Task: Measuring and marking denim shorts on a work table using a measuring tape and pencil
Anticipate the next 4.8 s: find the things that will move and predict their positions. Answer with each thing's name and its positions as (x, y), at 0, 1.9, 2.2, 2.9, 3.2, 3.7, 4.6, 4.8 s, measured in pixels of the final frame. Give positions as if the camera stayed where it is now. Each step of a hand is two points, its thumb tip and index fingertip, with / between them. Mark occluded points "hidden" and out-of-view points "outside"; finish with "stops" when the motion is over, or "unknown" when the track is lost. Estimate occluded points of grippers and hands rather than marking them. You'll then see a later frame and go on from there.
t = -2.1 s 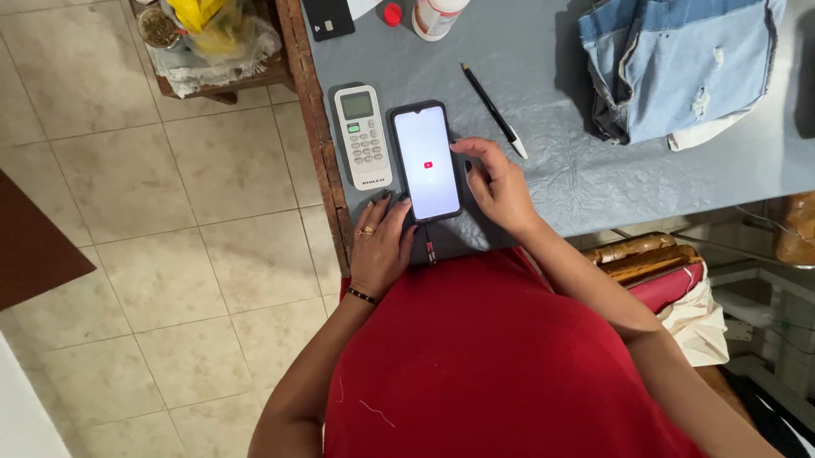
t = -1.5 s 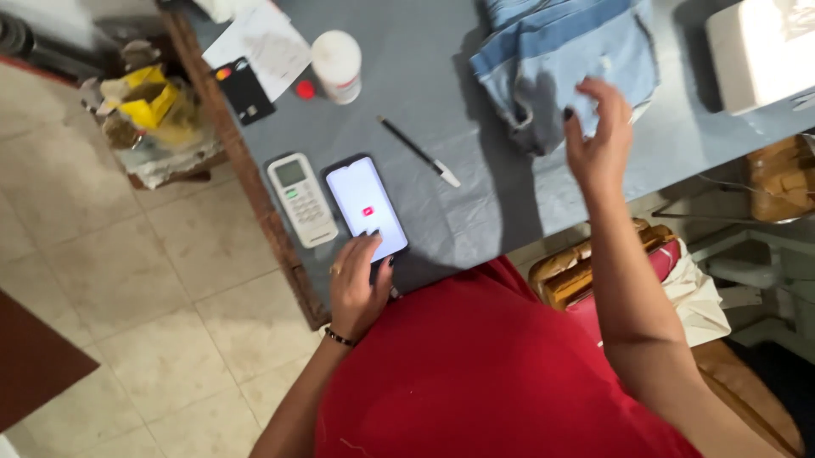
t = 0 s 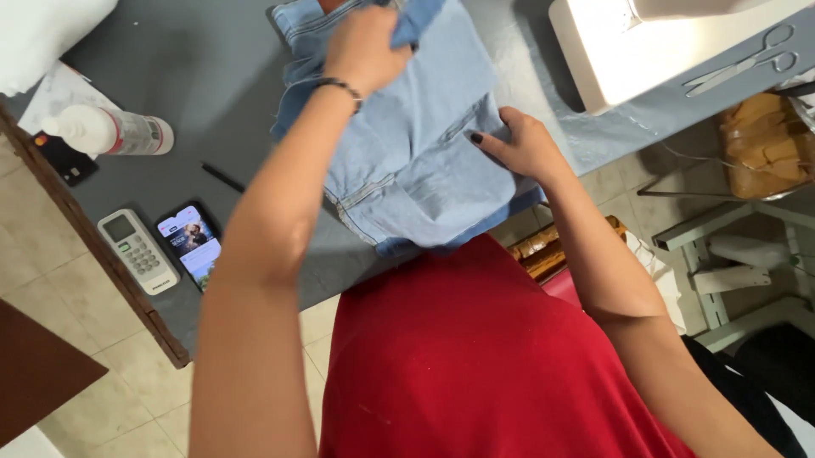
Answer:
light blue denim shorts: (407, 134) (464, 23) (369, 58) (352, 59) (358, 57) (379, 103) stops
left hand: (410, 36)/(393, 24) (353, 142)/(378, 134) (401, 259)/(414, 251) (284, 149)/(269, 133) (322, 144)/(312, 124) (370, 182)/(360, 180) (278, 135)/(274, 141) (295, 144)/(280, 145)
right hand: (476, 132)/(489, 122) outside (522, 119)/(528, 101) (452, 228)/(447, 197) (473, 216)/(460, 208) (525, 203)/(514, 205) (412, 225)/(390, 206) (428, 214)/(407, 202)

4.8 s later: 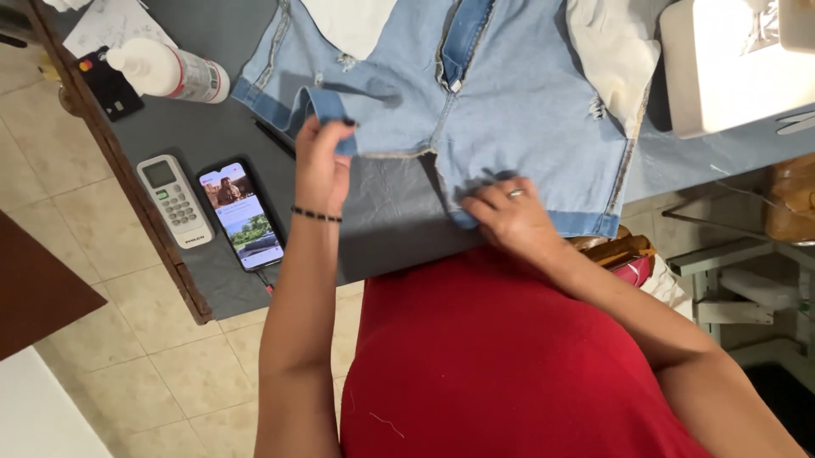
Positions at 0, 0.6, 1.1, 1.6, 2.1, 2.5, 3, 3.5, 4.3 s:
light blue denim shorts: (455, 92) (438, 92) (457, 108) (461, 108) (467, 108) stops
left hand: (360, 122)/(343, 121) (341, 169)/(353, 157) (395, 207)/(387, 189) (390, 211)/(389, 196) (393, 207)/(387, 193) (382, 250)/(379, 221) (278, 315)/(284, 296) (246, 331)/(250, 313) (342, 276)/(339, 238)
right hand: (482, 217)/(465, 201) (581, 118)/(630, 76) (621, 39)/(617, 9) (410, 225)/(407, 221) (408, 220)/(410, 221) (401, 235)/(402, 219) (274, 258)/(260, 229) (218, 254)/(202, 214) (497, 252)/(497, 227)

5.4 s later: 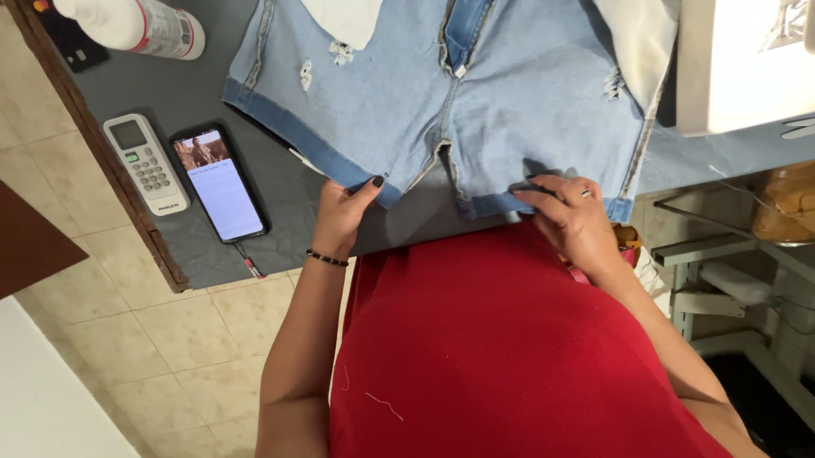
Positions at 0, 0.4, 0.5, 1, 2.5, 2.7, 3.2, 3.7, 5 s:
light blue denim shorts: (458, 74) (453, 75) (452, 77) (450, 77) (452, 83) (448, 87) (450, 89) (451, 86) (454, 78)
left hand: (384, 179)/(371, 156) (374, 184)/(377, 170) (370, 182)/(374, 175) (370, 181)/(376, 164) (452, 188)/(439, 167) (439, 188)/(431, 164) (442, 204)/(447, 168) (451, 215)/(449, 201) (440, 214)/(430, 206)
right hand: (533, 213)/(521, 195) (419, 181)/(406, 177) (391, 170)/(382, 168) (378, 176)/(378, 169) (494, 212)/(486, 200) (495, 211)/(486, 199) (492, 213)/(484, 200) (491, 214)/(481, 200) (519, 214)/(502, 199)

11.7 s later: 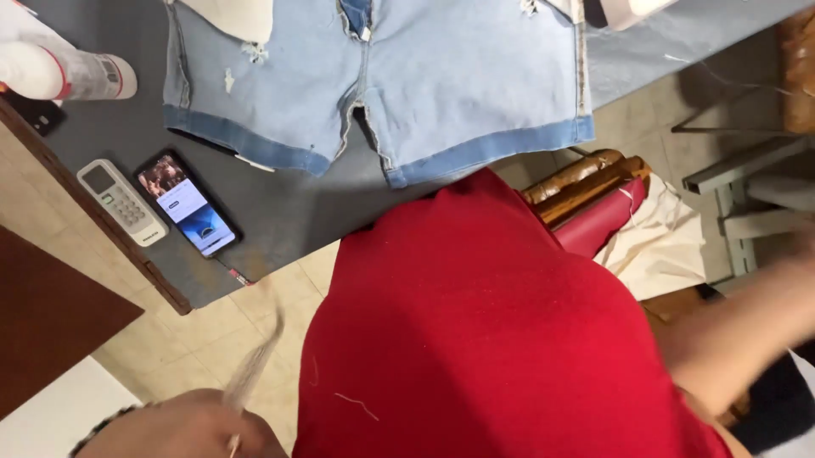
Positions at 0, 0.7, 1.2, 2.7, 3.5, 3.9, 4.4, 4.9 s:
light blue denim shorts: (365, 48) (365, 48) (365, 48) (352, 80) (351, 77) (352, 81) (351, 82) (345, 58)
yellow measuring tape: (252, 366) (363, 304) (408, 231) (421, 249) stops
left hand: (392, 333)/(380, 292) (345, 249)/(343, 238) (304, 179)/(317, 172) (376, 152)/(354, 140) (363, 161)/(358, 130) (360, 163)/(360, 134) (362, 155)/(360, 133) (337, 178)/(337, 162)
right hand: (761, 210)/(782, 185) (507, 214)/(511, 200) (392, 186)/(377, 186) (398, 141)/(391, 135) (390, 138)/(386, 135) (376, 141)/(375, 140) stops

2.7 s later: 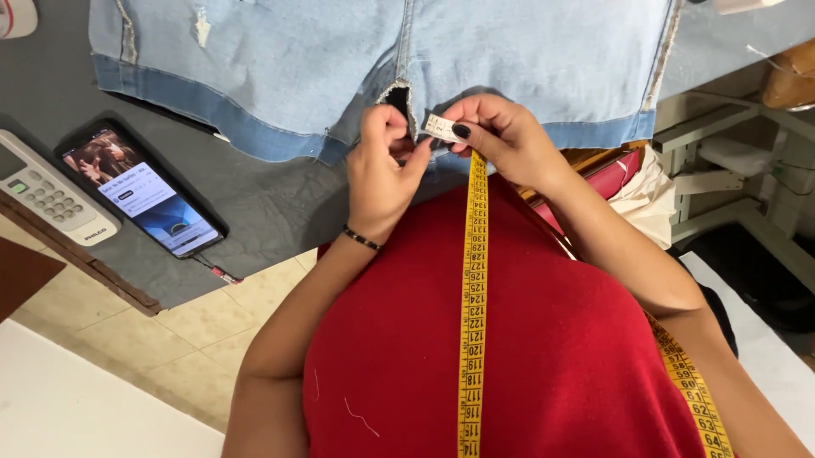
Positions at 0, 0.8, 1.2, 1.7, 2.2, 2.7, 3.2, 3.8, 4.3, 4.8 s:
light blue denim shorts: (404, 38) (405, 36) (404, 41) (403, 42) (404, 8) (413, 14) (409, 27) (407, 37) (407, 42) (406, 43)
yellow measuring tape: (475, 267) (482, 271) (476, 267) (475, 267) (483, 270) (453, 255) (423, 281) (390, 287) stops
left hand: (423, 140)/(397, 122) (406, 150)/(407, 112) (401, 152)/(406, 115) (404, 142)/(404, 112) (375, 171)/(379, 154) (336, 156)/(325, 144) (366, 157)/(356, 132) (362, 147)/(346, 122) stops
right hand: (455, 131)/(446, 121) (447, 127)/(442, 122) (426, 127)/(426, 126) (433, 123)/(425, 120) (437, 130)/(434, 127) (406, 103)/(406, 95) (387, 145)/(384, 139) (386, 149)/(386, 142) (388, 150)/(396, 138) (389, 150)/(397, 138)

